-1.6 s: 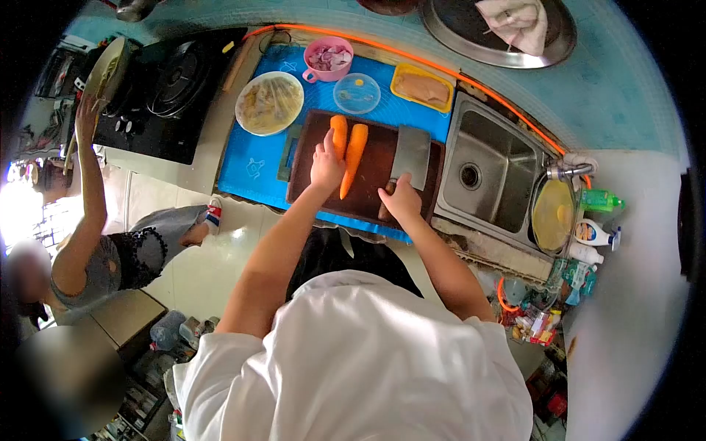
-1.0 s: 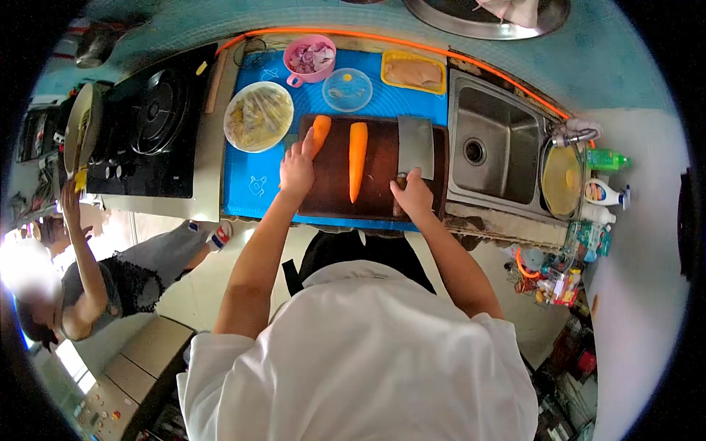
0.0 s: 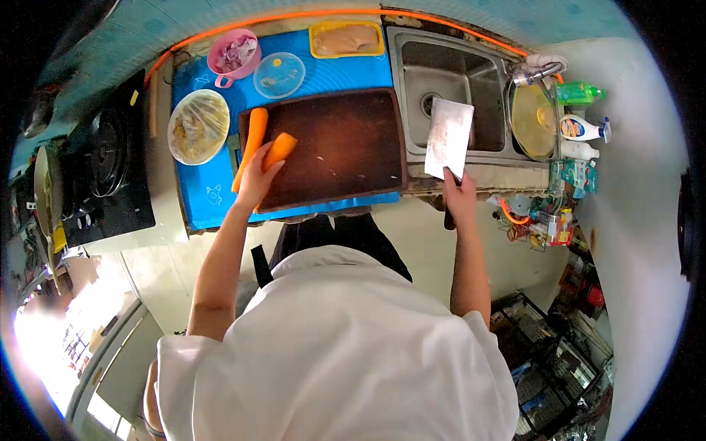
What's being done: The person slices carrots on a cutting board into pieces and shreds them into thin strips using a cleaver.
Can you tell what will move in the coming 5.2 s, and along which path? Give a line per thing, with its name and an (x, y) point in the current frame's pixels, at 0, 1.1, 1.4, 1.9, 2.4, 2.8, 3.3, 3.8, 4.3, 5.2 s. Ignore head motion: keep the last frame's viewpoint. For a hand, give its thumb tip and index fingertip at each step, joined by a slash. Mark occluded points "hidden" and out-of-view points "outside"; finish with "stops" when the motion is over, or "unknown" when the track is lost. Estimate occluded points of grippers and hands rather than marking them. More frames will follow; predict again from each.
steel cleaver: (449, 146) (390, 141) (378, 142) (377, 140) (369, 157) (372, 163) (366, 155) (372, 164) (372, 165) (360, 151)
thick peeled carrot: (268, 165) (329, 148) stops
left hand: (280, 163)/(273, 141) (351, 164)/(364, 148) (353, 164)/(366, 145) (352, 161)/(364, 148) (341, 169)/(353, 162) (340, 171)/(351, 163) (344, 167)/(356, 161) (341, 169)/(349, 161) (343, 169)/(350, 159) (345, 166)/(356, 158)
right hand: (445, 171)/(445, 174) (408, 167)/(414, 164) (399, 166)/(403, 165) (396, 165)/(401, 164) (404, 190)/(400, 175) (410, 200)/(405, 181) (399, 182)/(394, 166) (408, 199)/(402, 181) (408, 200)/(402, 182) (390, 178)/(388, 169)

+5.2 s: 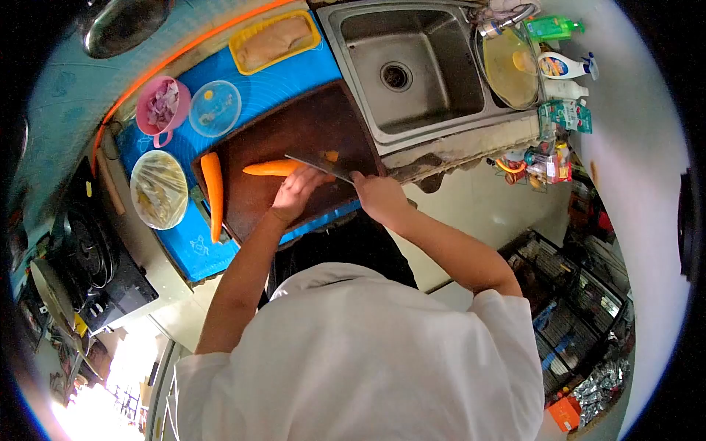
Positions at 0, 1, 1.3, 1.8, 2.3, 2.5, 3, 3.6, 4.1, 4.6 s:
steel cleaver: (323, 168) (319, 171) (315, 165) (333, 182) (320, 173) (316, 166) (331, 180) (313, 166) (329, 180) (324, 176)
right hand: (364, 188)/(360, 178) (363, 188)/(358, 178) (359, 182)/(356, 175) (383, 207)/(377, 194) (368, 195)/(365, 186) (358, 184)/(357, 178) (381, 205)/(375, 191) (358, 186)/(356, 179) (377, 204)/(376, 197) (371, 199)/(370, 192)

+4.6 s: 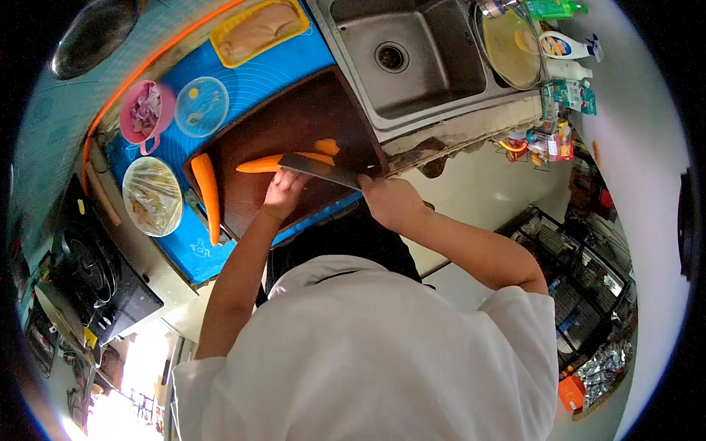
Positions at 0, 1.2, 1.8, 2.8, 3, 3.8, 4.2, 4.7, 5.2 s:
steel cleaver: (322, 171) (325, 176) (324, 176) (321, 169) (317, 167) (318, 177) (318, 175) (299, 165) (291, 155)
right hand: (374, 193)/(372, 185) (377, 199)/(376, 193) (377, 204)/(377, 197) (372, 191)/(370, 182) (368, 191)/(367, 184) (370, 201)/(368, 194) (370, 201)/(370, 195) (349, 190)/(349, 177) (336, 173)/(337, 166)

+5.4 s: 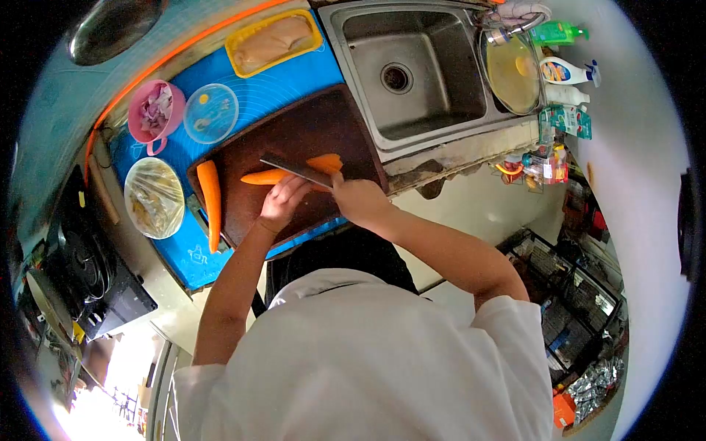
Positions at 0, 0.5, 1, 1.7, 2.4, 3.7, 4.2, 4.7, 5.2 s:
steel cleaver: (299, 170) (322, 191) (314, 186) (316, 184) (316, 190) (316, 181) (306, 184) (319, 192) (290, 172)
right hand: (343, 192)/(342, 185) (367, 221)/(370, 214) (360, 212)/(361, 204) (356, 208)/(361, 202) (361, 218)/(363, 211) (355, 201)/(357, 194) (351, 210)/(353, 202) (364, 222)/(367, 217) (334, 201)/(336, 191)

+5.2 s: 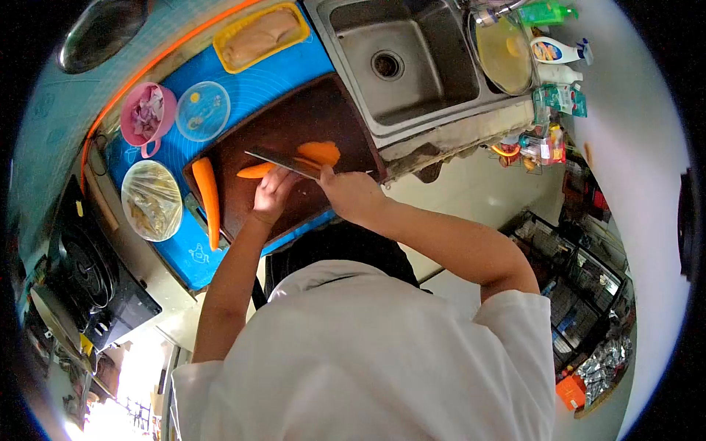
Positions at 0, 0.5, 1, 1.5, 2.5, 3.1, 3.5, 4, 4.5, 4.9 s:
steel cleaver: (286, 162) (305, 170) (301, 174) (311, 181) (318, 181) (294, 163) (309, 171) (313, 183) (308, 179) (289, 167)
right hand: (332, 188)/(333, 178) (348, 194)/(350, 184) (348, 195)/(348, 187) (362, 211)/(361, 203) (363, 212)/(365, 205) (336, 181)/(336, 170) (353, 195)/(356, 188) (362, 213)/(362, 206) (353, 207)/(354, 201) (333, 191)/(333, 183)

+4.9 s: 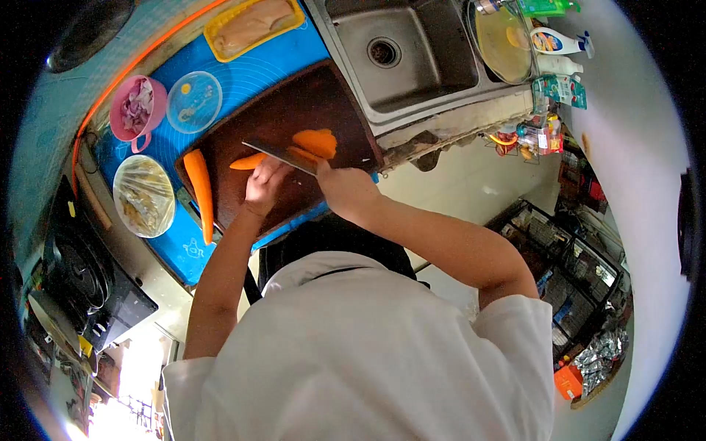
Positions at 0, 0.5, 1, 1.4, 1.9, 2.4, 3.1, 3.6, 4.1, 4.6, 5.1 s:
steel cleaver: (284, 157) (312, 168) (291, 152) (292, 148) (342, 136) (399, 129) (417, 143) (413, 145) (424, 141) (433, 141) (412, 156)
thick peeled carrot: (261, 162) (262, 161) (265, 163) (265, 190) (228, 212) stops
left hand: (283, 176)/(289, 164) (282, 175)/(293, 163) (283, 173)/(287, 159) (263, 204)/(255, 187) (239, 219)/(216, 217) (305, 183)/(312, 167) (347, 155)/(337, 118) (347, 155)/(325, 121) (338, 145)/(336, 125) (343, 149)/(339, 119) (344, 156)/(330, 122)
right hand: (329, 181)/(330, 173) (352, 192)/(355, 185) (334, 172)/(333, 161) (325, 170)/(335, 165) (372, 162)/(380, 157) (419, 162)/(419, 156) (432, 176)/(433, 171) (430, 176)/(431, 172) (439, 173)/(438, 166) (444, 173)/(443, 168) (422, 189)/(423, 185)

